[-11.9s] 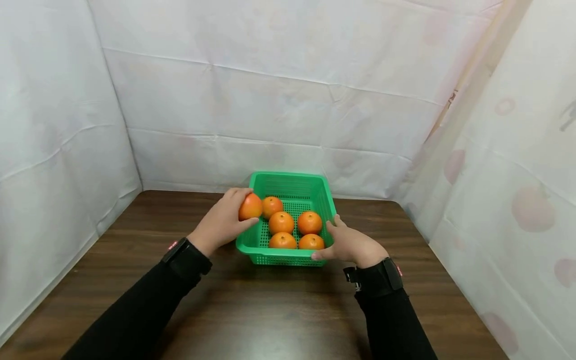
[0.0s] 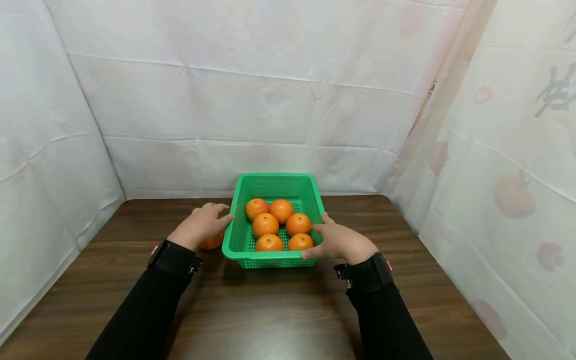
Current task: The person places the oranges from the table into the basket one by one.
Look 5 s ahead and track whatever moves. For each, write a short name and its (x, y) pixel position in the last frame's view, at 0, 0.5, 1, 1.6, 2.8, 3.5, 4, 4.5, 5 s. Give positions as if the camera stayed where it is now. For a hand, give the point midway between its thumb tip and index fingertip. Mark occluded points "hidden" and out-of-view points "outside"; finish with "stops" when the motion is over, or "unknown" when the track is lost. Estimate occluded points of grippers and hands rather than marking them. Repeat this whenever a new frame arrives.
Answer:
orange: (211, 237) (211, 237) (212, 240) (212, 237) (210, 218) (213, 211) (215, 210) (216, 210) (226, 202)
left hand: (228, 213) (224, 224) (224, 232) (223, 235) (215, 218) (219, 210) (221, 211) (221, 209) (230, 203)

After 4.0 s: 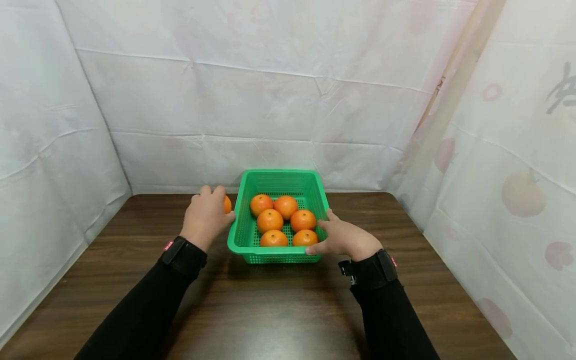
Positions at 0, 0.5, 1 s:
orange: (220, 206) (221, 206) (230, 198)
left hand: (226, 207) (226, 205) (235, 199)

